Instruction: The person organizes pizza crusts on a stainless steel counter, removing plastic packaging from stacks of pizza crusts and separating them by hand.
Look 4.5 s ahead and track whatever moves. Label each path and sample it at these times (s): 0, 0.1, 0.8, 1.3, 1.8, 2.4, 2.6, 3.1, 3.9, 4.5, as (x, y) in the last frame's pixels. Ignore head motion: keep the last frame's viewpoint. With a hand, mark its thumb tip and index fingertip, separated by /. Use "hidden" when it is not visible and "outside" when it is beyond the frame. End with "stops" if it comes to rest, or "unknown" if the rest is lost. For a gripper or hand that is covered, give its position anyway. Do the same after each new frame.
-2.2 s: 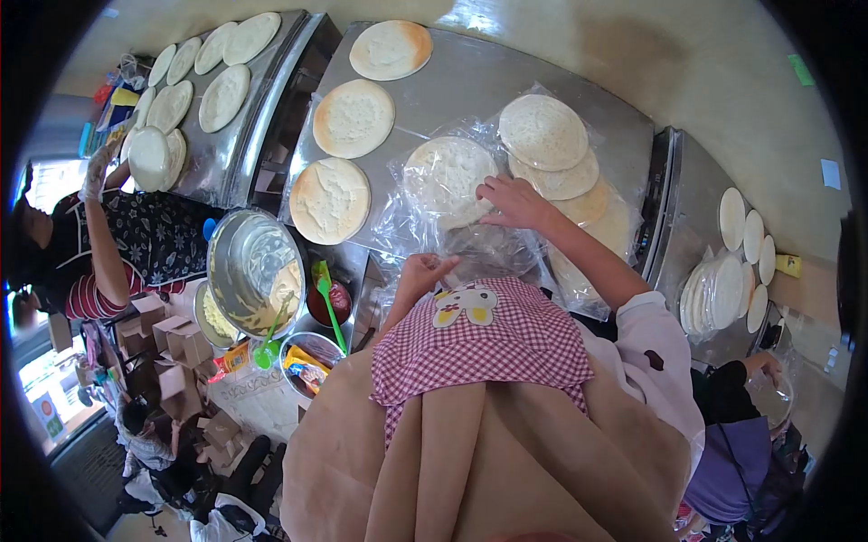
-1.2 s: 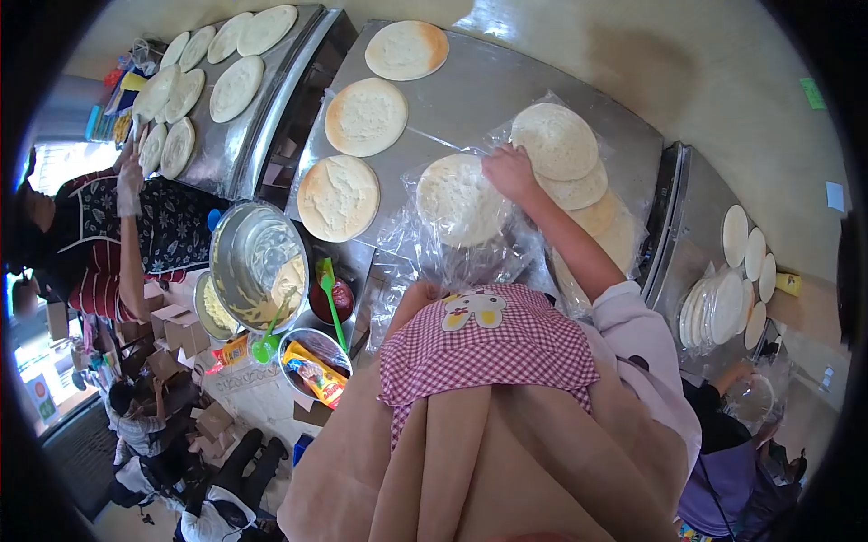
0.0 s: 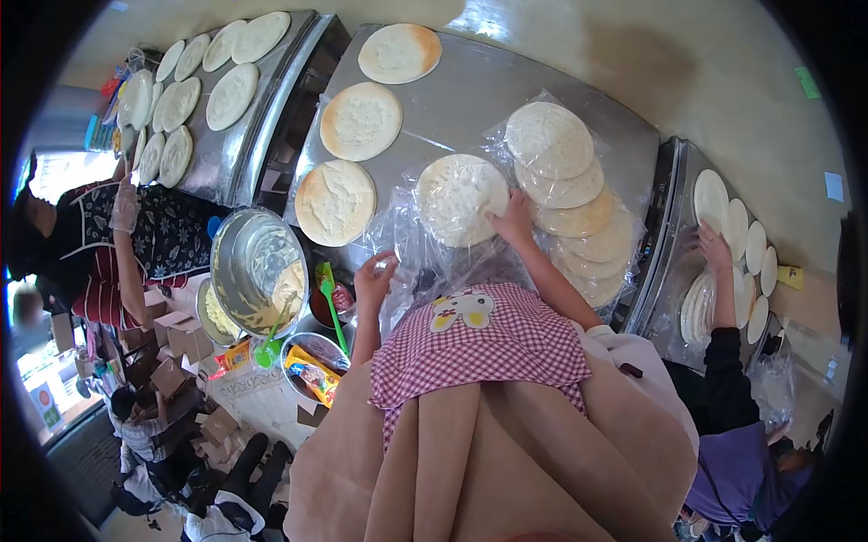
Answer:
pale pizza crust: (462, 199) (463, 199) (473, 203) (481, 189) (478, 65) stops
pale pizza crust: (549, 140) (549, 140) (549, 140) (549, 140) (549, 140) (574, 132) (537, 115) (460, 166) (446, 184) (447, 205)
clear plastic wrappers: (431, 255) (431, 255) (444, 235) (404, 196) (397, 193) (408, 188) (423, 195) (442, 223) (431, 240) (429, 225)
left hand: (398, 259)/(389, 254) (403, 249)/(380, 235) (390, 204)/(407, 202) (354, 204)/(360, 209) (311, 236)/(318, 240) (330, 195)/(333, 197) (377, 168)/(381, 170) (423, 178)/(415, 171) (391, 191)/(395, 182) (379, 192)/(390, 181)
right hand: (492, 210)/(510, 194) (486, 210)/(505, 192) (509, 213)/(503, 178) (514, 176)/(508, 157) (525, 106)/(535, 76) (597, 134)/(609, 123) (577, 154)/(591, 134) (520, 192)/(523, 175) (514, 91)/(518, 83) (563, 114)/(564, 115)

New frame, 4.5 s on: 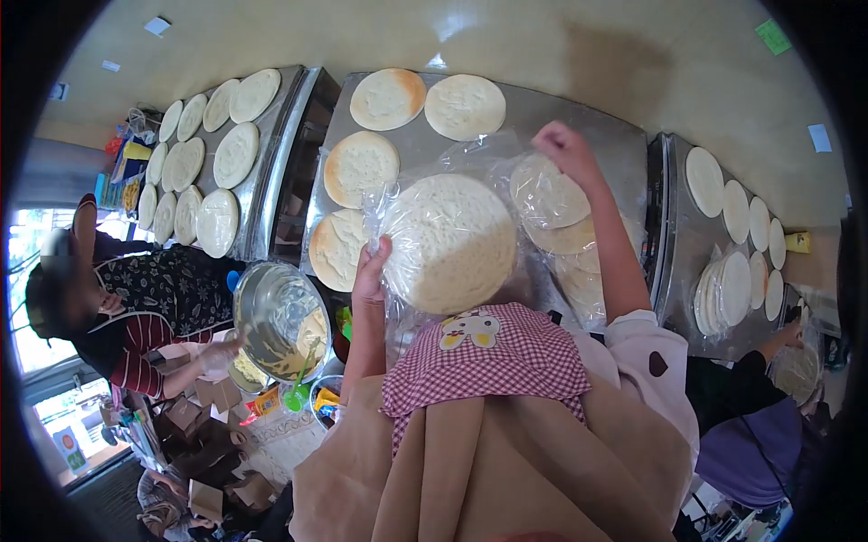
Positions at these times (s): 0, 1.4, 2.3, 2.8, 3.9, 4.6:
pale pizza crust: (449, 243) (441, 256) (415, 257) (408, 236) (399, 176) (450, 177)
pale pizza crust: (549, 191) (549, 191) (549, 191) (549, 191) (549, 191) (574, 182)
clear plastic wrappers: (434, 264) (436, 267) (414, 264) (382, 270) (270, 243) (339, 184)
left hand: (384, 239)/(393, 228) (392, 248)/(401, 247) (366, 244)/(381, 245) (345, 249)/(358, 248) (224, 306)/(237, 295) (270, 220)/(280, 220)
right hand: (542, 139)/(544, 140) (503, 222)/(495, 199) (470, 233)/(468, 214) (474, 225)/(467, 210) (472, 206)/(471, 177) (587, 192)/(601, 175)

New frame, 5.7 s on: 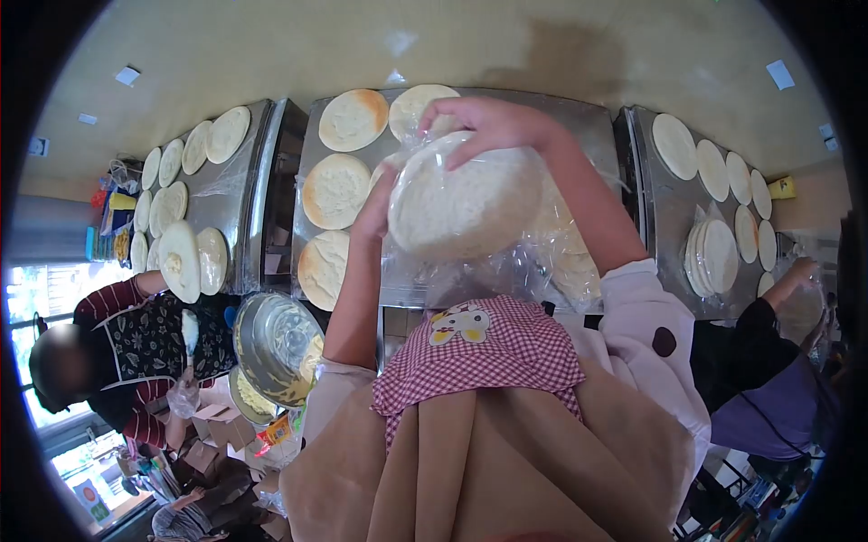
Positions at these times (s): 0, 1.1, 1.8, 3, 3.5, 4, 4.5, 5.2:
pale pizza crust: (465, 196) (431, 187) (403, 194) (423, 167) (434, 234) (418, 155) (408, 246) (414, 247)
golden pizza crust: (553, 210) (553, 210) (553, 210) (553, 210) (553, 210) (553, 210) (553, 210) (526, 200)
clear plastic wrappers: (475, 268) (455, 232) (444, 226) (437, 173) (415, 180) (306, 249) (233, 266) (281, 190)
left hand: (386, 165)/(414, 161) (377, 198)/(382, 186) (357, 202)/(375, 193) (373, 209)/(378, 191) (374, 207)/(380, 200) (265, 293)/(270, 292) (211, 328)/(214, 326) (245, 240)/(249, 237)
right hand: (452, 166)/(429, 133) (508, 186)/(519, 183) (528, 235)/(532, 226) (479, 178)/(482, 160) (473, 215)/(466, 186) (468, 164)/(470, 154) (456, 274)/(445, 261) (553, 202)/(576, 185)

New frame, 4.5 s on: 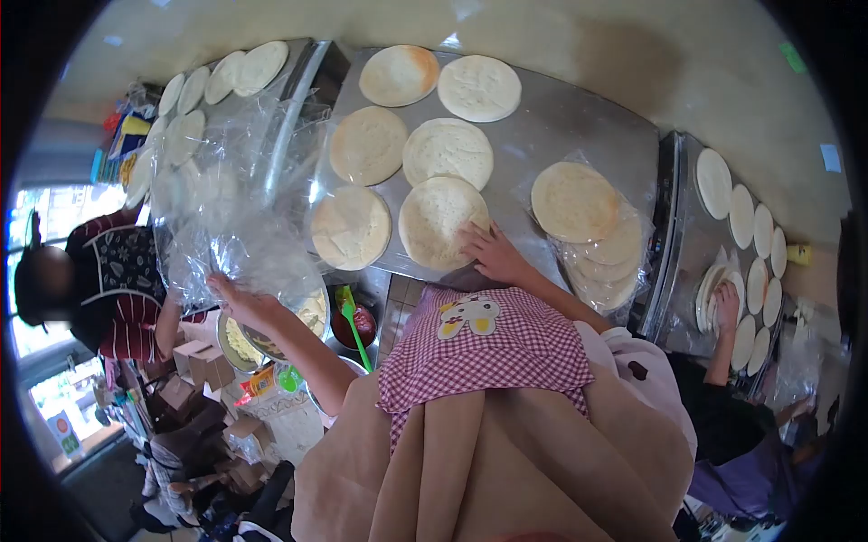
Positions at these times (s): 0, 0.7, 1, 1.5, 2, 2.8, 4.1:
pale pizza crust: (443, 222) (471, 242) stops
golden pizza crust: (574, 202) (579, 205) (592, 143) (484, 183) (461, 164) (479, 223) (463, 211)
clear plastic wrappers: (244, 210) (314, 135) (369, 152) (463, 241) (447, 195) (457, 174) (447, 170)
left hand: (210, 277)/(213, 273) (264, 185)/(268, 181) (320, 163)/(325, 159) (405, 174)/(406, 163) (398, 188)/(397, 172) (407, 196)/(415, 191) (393, 194)/(402, 186)
right hand: (479, 257)/(471, 242) (594, 208)/(620, 198) (594, 187)/(616, 172) (551, 195)/(556, 198) (538, 175)/(543, 168) (533, 165)/(533, 162) (556, 208)/(553, 199)

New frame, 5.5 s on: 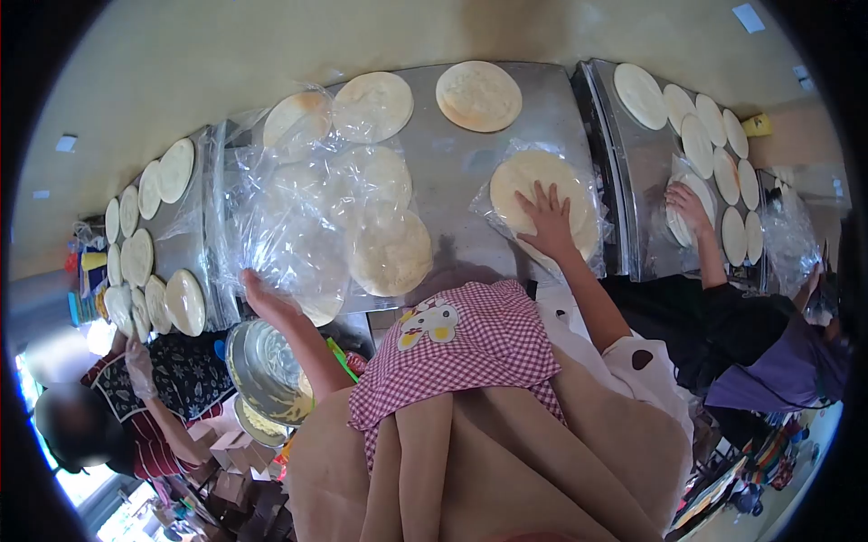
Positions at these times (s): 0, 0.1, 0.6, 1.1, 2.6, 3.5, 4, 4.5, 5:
cream pizza crust: (537, 195) (539, 191) (472, 202) (424, 201) (404, 243) (348, 240) (333, 248) (318, 230) (315, 216)
clear plastic wrappers: (301, 210) (304, 196) (397, 140) (401, 147) (376, 175) (331, 179) (320, 212) (308, 188) (303, 161)
left hand: (244, 274)/(250, 263) (246, 259)/(252, 249) (341, 187)/(353, 185) (316, 235)/(354, 203) (332, 223)/(346, 212) (284, 258)/(305, 234) (277, 271)/(296, 250) (261, 260)/(278, 237) (254, 258)/(269, 229)
right hand: (522, 233)/(520, 194) (530, 222)/(527, 190) (539, 160)/(527, 147) (486, 159)/(479, 149) (396, 165)/(395, 151) (412, 196)/(411, 176) (432, 219)/(421, 203) (435, 236)/(432, 230) (402, 217)/(402, 220)

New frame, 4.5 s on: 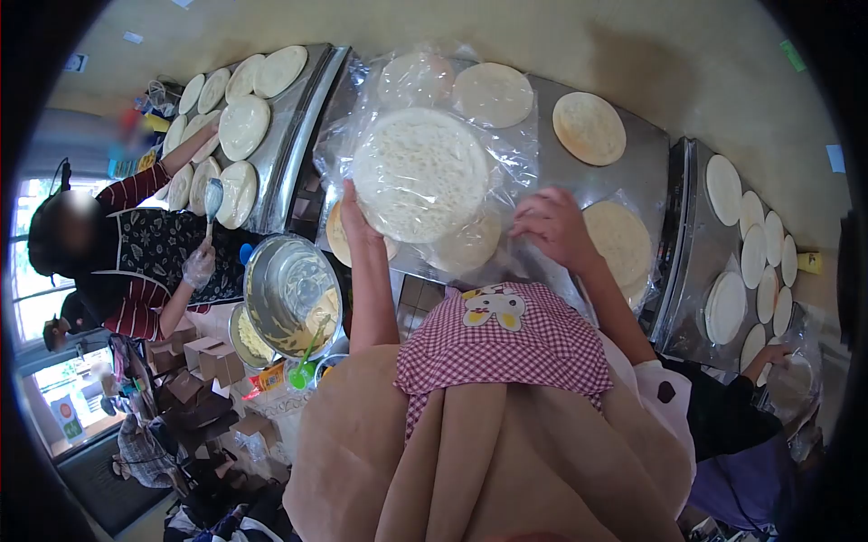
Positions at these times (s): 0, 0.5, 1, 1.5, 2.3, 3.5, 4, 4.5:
cream pizza crust: (419, 175) (427, 161) (429, 162) (431, 164) (476, 171) (498, 186) (518, 200) (606, 133)
clear plastic wrappers: (420, 135) (432, 109) (414, 104) (414, 105) (469, 126) (456, 102) (420, 124) (350, 129)
left hand: (347, 179)/(370, 166) (347, 172)/(371, 154) (351, 175)/(373, 156) (355, 177)/(375, 159) (398, 182)/(415, 167) (395, 161)/(403, 158) (360, 162)/(373, 154) (292, 192)/(301, 180)
right hand: (529, 227)/(527, 220) (504, 198)/(501, 201) (514, 192)/(512, 191) (518, 186)/(516, 189) (522, 177)/(519, 169) (555, 172)/(558, 156) (569, 191)/(566, 170) (606, 161)/(608, 136)

